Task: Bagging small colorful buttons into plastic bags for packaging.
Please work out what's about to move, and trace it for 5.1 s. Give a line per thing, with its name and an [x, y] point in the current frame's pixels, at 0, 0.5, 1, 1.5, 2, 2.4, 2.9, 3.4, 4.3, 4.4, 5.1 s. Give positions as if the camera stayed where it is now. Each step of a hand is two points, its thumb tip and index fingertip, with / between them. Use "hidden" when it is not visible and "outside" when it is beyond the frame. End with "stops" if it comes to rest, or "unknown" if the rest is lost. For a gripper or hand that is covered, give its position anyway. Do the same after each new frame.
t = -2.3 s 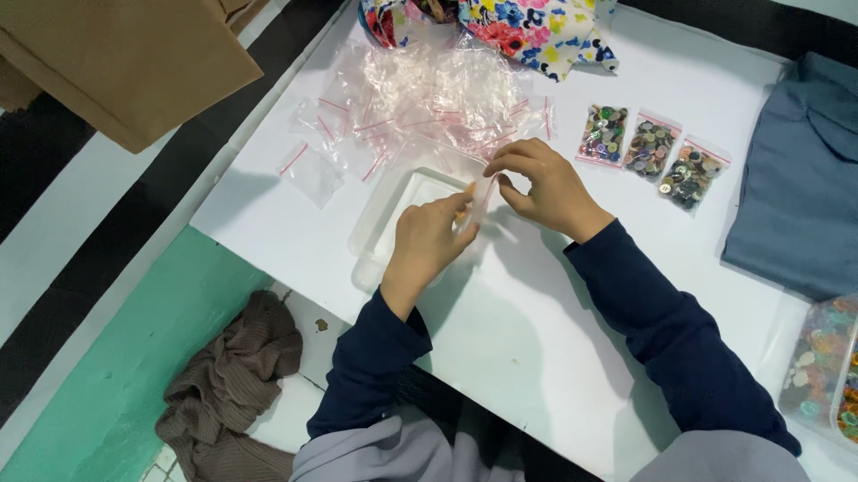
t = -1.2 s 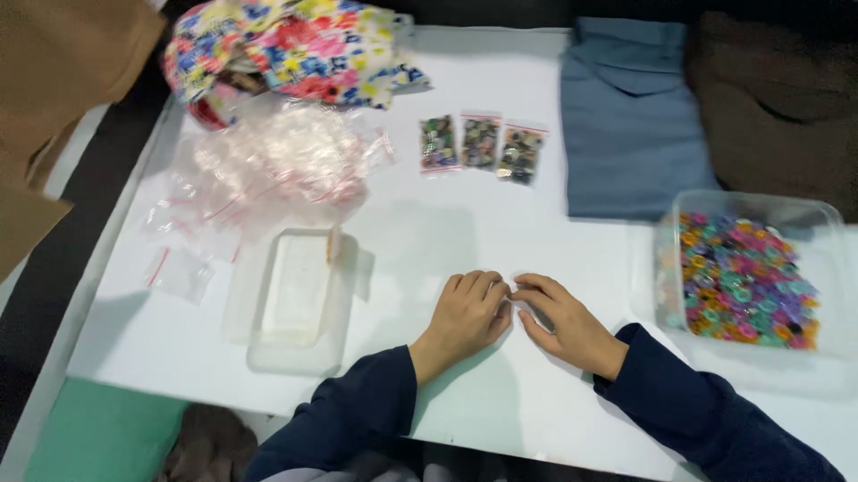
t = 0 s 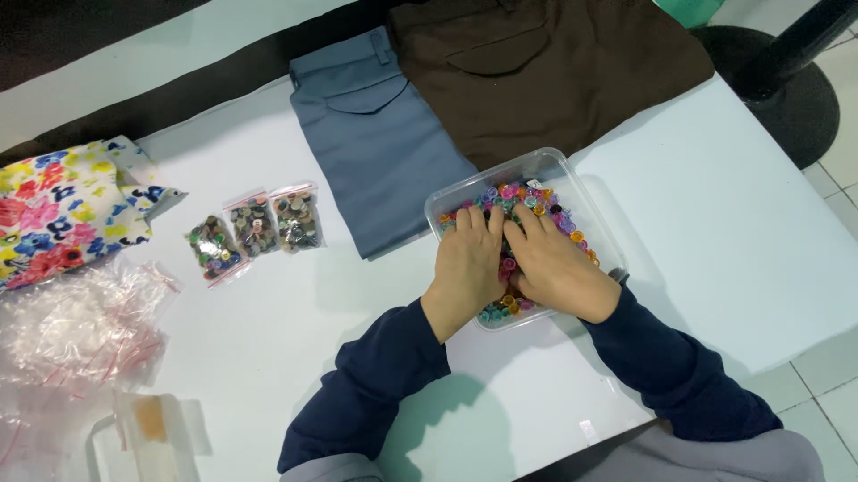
translucent purple button: hidden hidden hidden hidden hidden hidden hidden hidden [367, 259] [352, 268] [370, 298]
translucent purple button: hidden hidden hidden hidden hidden hidden hidden [529, 231] [517, 203] [502, 213] [416, 267]
left hand: [501, 284]/[492, 212] [498, 244]/[503, 218] [499, 233]/[508, 220] [501, 216]/[514, 211] [510, 264]/[514, 219] [506, 257]/[512, 232] [498, 238]/[509, 224] [519, 252]/[520, 235] [364, 261]/[365, 253] [354, 272]/[343, 266] [365, 304]/[359, 295]
right hand: [522, 275]/[503, 227] [533, 242]/[514, 205] [530, 231]/[513, 209] [523, 237]/[514, 223] [536, 215]/[528, 210] [528, 270]/[524, 234] [535, 232]/[524, 218] [533, 228]/[525, 216] [516, 212]/[524, 203] [474, 250]/[485, 227] [375, 306]/[381, 300]

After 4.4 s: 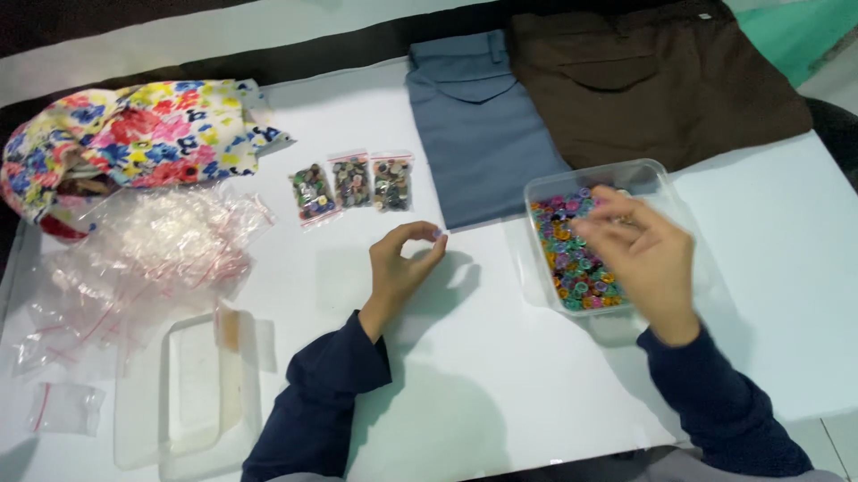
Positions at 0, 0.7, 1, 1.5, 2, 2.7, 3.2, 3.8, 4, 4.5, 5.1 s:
translucent purple button: [441, 234] [443, 271] [441, 274] [436, 267] [429, 274] stops
translucent purple button: [597, 210] [503, 247] [470, 260] [468, 261] [463, 263] [455, 266] stops
translucent purple button: hidden hidden hidden hidden hidden hidden hidden hidden hidden [567, 218] [403, 275]
left hand: [442, 238]/[436, 230] [434, 274]/[433, 264] [442, 279]/[437, 268] [436, 274]/[433, 262] [514, 272]/[515, 257] [553, 237]/[562, 220] [572, 227]/[584, 205] [587, 235]/[584, 225] [583, 238]/[578, 232] [566, 223]/[575, 209] [405, 275]/[406, 263]
right hand: [576, 232]/[589, 215] [448, 276]/[452, 273] [457, 265]/[452, 254] [452, 268]/[454, 255] [529, 281]/[523, 250] [590, 240]/[569, 223] [609, 229]/[586, 206] [599, 239]/[583, 209] [598, 234]/[587, 224] [586, 240]/[579, 219] [495, 304]/[485, 288]

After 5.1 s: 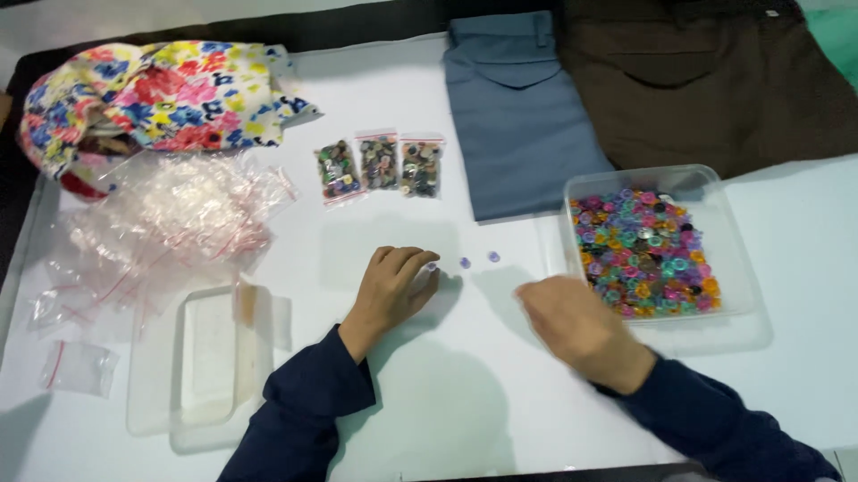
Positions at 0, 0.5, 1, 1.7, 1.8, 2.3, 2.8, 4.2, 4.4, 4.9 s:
translucent purple button: [465, 262] [465, 262] [465, 262] [431, 263] [430, 263] [441, 260] stops
translucent purple button: [493, 256] [493, 256] [493, 256] [452, 262] [479, 257] stops
translucent purple button: [432, 266] [410, 269] [408, 271] [406, 264] [405, 264] [404, 259] hidden [400, 266] stops
left hand: [433, 267]/[437, 255] [416, 275]/[413, 264] [423, 280]/[417, 261] [430, 269]/[429, 254] [429, 274]/[427, 254] [411, 276]/[408, 253] [431, 285]/[438, 259] [623, 233]/[636, 215] [631, 218]/[646, 202] [644, 206]/[654, 204]
right hand: [532, 308]/[522, 290] [433, 275]/[430, 267] [454, 273]/[450, 249] [456, 269]/[456, 254] [465, 268]/[462, 253] [492, 261]/[484, 252] [482, 309]/[476, 282] [660, 240]/[636, 214] [680, 227]/[645, 208] [680, 220]/[655, 206]

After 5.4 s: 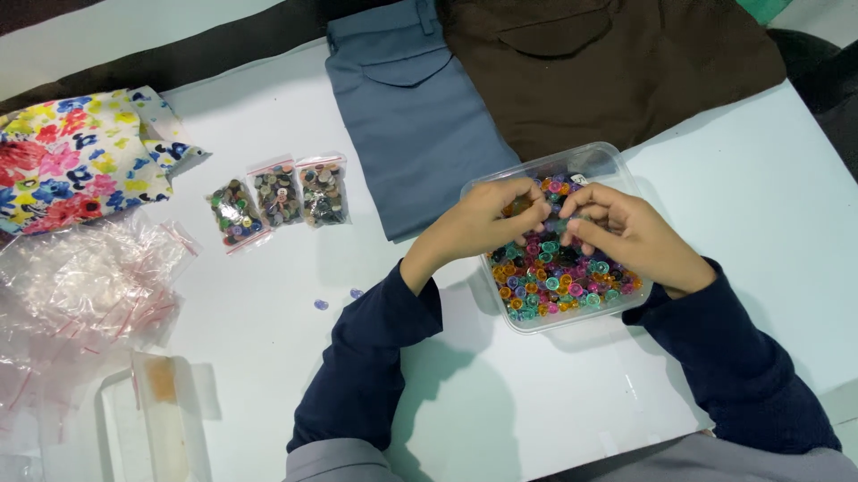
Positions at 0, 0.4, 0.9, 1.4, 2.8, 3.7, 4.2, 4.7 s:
left hand: [548, 208]/[538, 221] [555, 218]/[550, 222] [475, 271]/[476, 254] [396, 322]/[392, 312] [389, 308]/[390, 295] [391, 313]/[395, 293] [408, 304]/[407, 299] [503, 226]/[501, 226]
right hand: [572, 223]/[560, 219] [568, 228]/[571, 220] [565, 227]/[561, 215] [419, 356]/[407, 343] [414, 299]/[405, 286] [412, 307]/[401, 284] [440, 390]/[417, 379] [503, 247]/[505, 228]

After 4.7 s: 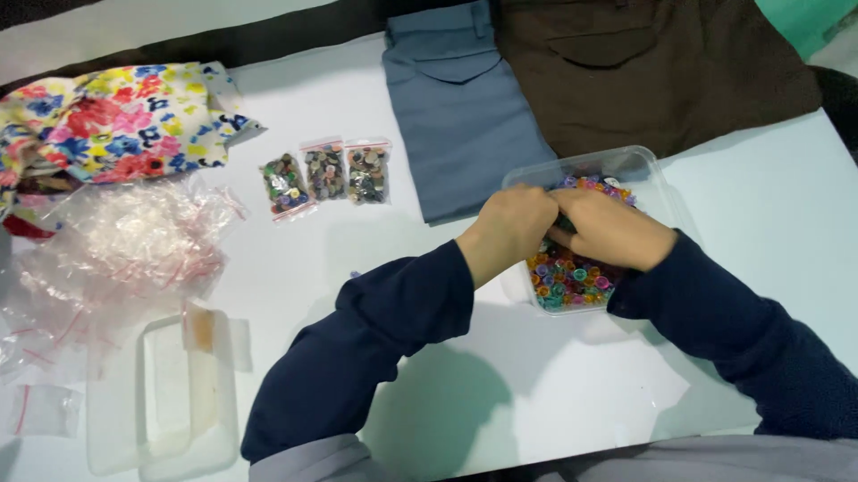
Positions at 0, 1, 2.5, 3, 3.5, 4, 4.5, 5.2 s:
left hand: [540, 217]/[539, 216] [532, 218]/[542, 199] [353, 299]/[361, 270] [356, 297]/[367, 276] [358, 302]/[367, 276] [490, 254]/[491, 219] [560, 281]/[560, 217] [568, 226]/[582, 192]
right hand: [543, 232]/[544, 216] [565, 201]/[554, 190] [387, 294]/[376, 274] [394, 292]/[389, 275] [394, 296]/[390, 271] [508, 265]/[506, 215] [567, 277]/[554, 201] [596, 224]/[587, 187]

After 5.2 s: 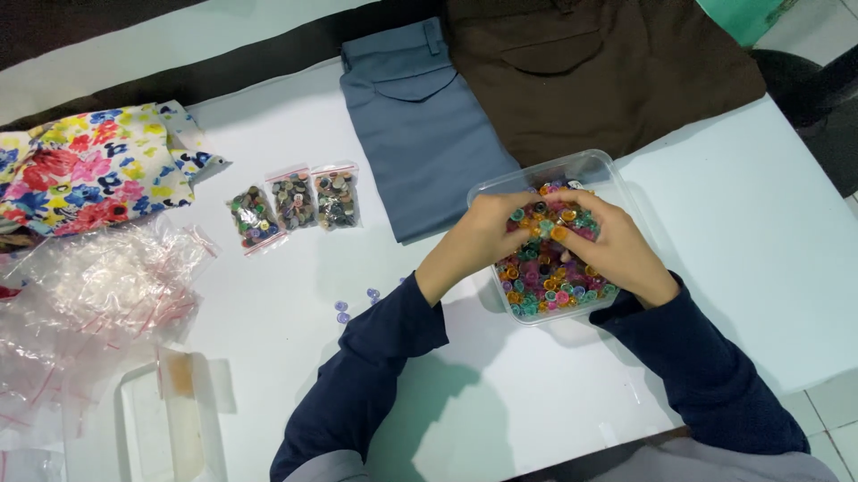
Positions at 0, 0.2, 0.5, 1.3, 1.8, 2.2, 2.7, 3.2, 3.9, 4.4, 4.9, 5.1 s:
translucent purple button: hidden hidden hidden hidden hidden [492, 251] [309, 304] [294, 342] stops
translucent purple button: hidden hidden hidden hidden hidden hidden [314, 314] [301, 326] [287, 338] stops
empty clear zip bag: [194, 244] [194, 244] [194, 244] [194, 244] [194, 244] [194, 244] [194, 244] [194, 244] [194, 244] [194, 244] [204, 264] [189, 284]
left hand: [531, 231]/[542, 197] [532, 226]/[540, 195] [532, 234]/[541, 200] [516, 261]/[512, 248] [519, 252]/[524, 232] [493, 243]/[499, 223] [320, 302]/[314, 274] [300, 334]/[303, 324] [312, 347]/[296, 335] [253, 334]/[230, 314] [245, 322]/[217, 302] [245, 322]/[206, 305]
right hand: [558, 228]/[545, 192] [550, 236]/[542, 195] [553, 234]/[540, 195] [542, 255]/[529, 232] [544, 259]/[533, 233] [500, 258]/[489, 233] [334, 309]/[306, 286] [311, 328]/[304, 317] [311, 331]/[294, 321] [210, 285]/[190, 262] [211, 268]/[214, 265] [210, 296]/[209, 288]

